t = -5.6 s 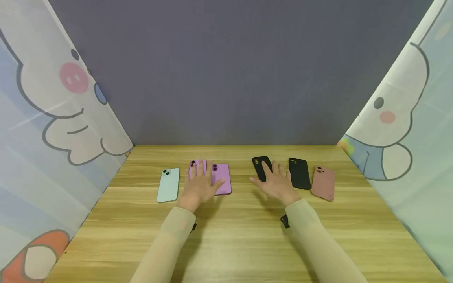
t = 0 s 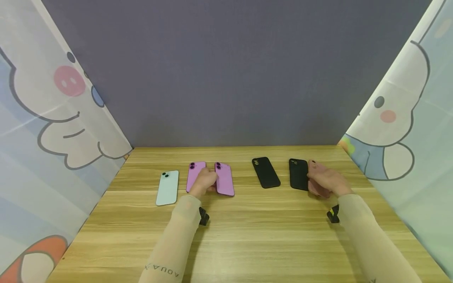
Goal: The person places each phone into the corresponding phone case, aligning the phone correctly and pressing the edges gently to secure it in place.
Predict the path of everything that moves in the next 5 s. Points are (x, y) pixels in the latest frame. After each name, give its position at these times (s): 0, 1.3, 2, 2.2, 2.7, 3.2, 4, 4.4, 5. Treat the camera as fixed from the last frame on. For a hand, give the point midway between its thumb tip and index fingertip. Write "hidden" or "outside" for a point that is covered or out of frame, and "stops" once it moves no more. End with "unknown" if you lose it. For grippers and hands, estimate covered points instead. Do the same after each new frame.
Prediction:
purple smartphone: (224, 179) (227, 178) (229, 179) (230, 178) (229, 180) (228, 179) (230, 178) (233, 178) (234, 177)
pink phone case: hidden (300, 177) (289, 175) (286, 175) (283, 175) (280, 173) (270, 172) (266, 173) (260, 173)
left hand: (214, 179) (218, 179) (220, 179) (220, 178) (218, 180) (219, 179) (220, 178) (223, 177) (225, 177)

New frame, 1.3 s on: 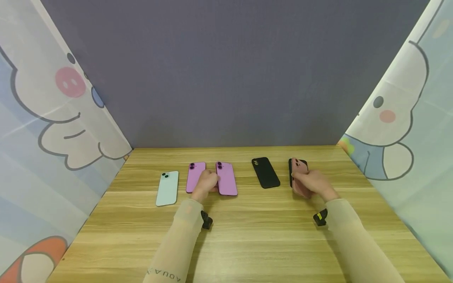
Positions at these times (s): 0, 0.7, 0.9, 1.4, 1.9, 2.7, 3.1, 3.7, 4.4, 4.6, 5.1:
purple smartphone: (226, 178) (228, 179) (230, 179) (228, 180) (228, 179) (230, 178) (232, 178) (234, 177) (236, 178) stops
pink phone case: (299, 177) (289, 175) (286, 175) (282, 175) (279, 173) (270, 172) (265, 173) (260, 173) (256, 174) (255, 174) (252, 175)
left hand: (217, 179) (219, 180) (220, 178) (218, 180) (219, 179) (220, 178) (223, 178) (224, 178) (227, 178) stops
right hand: (299, 179) (288, 176) (285, 177) (281, 175) (277, 172) (268, 169) (264, 170) (259, 169) (255, 170) (254, 171) (250, 171)

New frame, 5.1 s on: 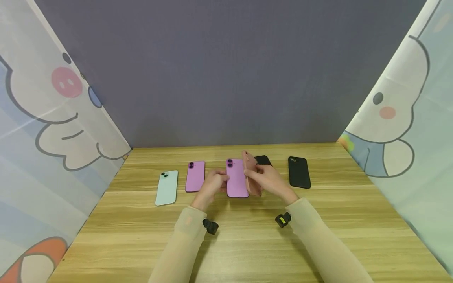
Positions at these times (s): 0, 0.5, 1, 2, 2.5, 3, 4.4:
pink phone case: (251, 174) (249, 175) (248, 176) (245, 176) (244, 175) (244, 176) (244, 179)
right hand: (250, 170) (247, 173) (246, 174) (244, 174) (243, 174) (242, 175) (243, 180)

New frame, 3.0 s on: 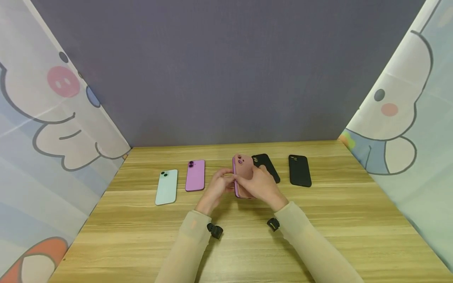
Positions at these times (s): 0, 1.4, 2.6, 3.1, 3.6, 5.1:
pink phone case: (244, 175) (244, 178) (245, 184) (245, 186) (245, 188) (241, 193)
left hand: (235, 176) (236, 176) (239, 179) (240, 181) (240, 182) (238, 185)
right hand: (242, 174) (243, 179) (252, 165) (253, 168) (254, 170) (253, 180)

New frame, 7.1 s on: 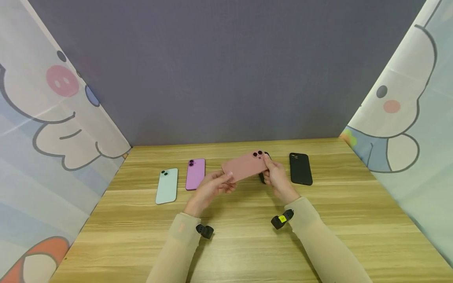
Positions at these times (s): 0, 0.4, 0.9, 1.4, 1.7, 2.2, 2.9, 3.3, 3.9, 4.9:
left hand: (232, 178) (232, 177) (226, 174) (222, 172) (222, 171) (219, 170) (220, 170) (221, 172) stops

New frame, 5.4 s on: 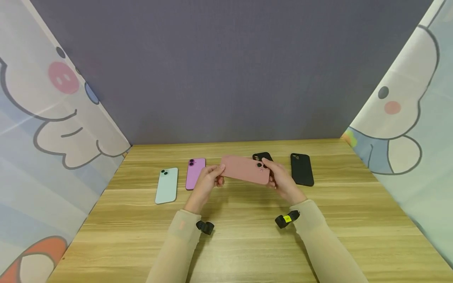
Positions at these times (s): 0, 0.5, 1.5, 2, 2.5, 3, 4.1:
pink phone case: (246, 170) (244, 172) (243, 167) (238, 164) (236, 168) (243, 173) (250, 171)
left hand: (222, 173) (223, 172) (224, 170) (231, 174) (228, 174) (232, 179) (241, 188)
right hand: (263, 167) (262, 173) (263, 171) (256, 173) (253, 178) (253, 175) (252, 170)

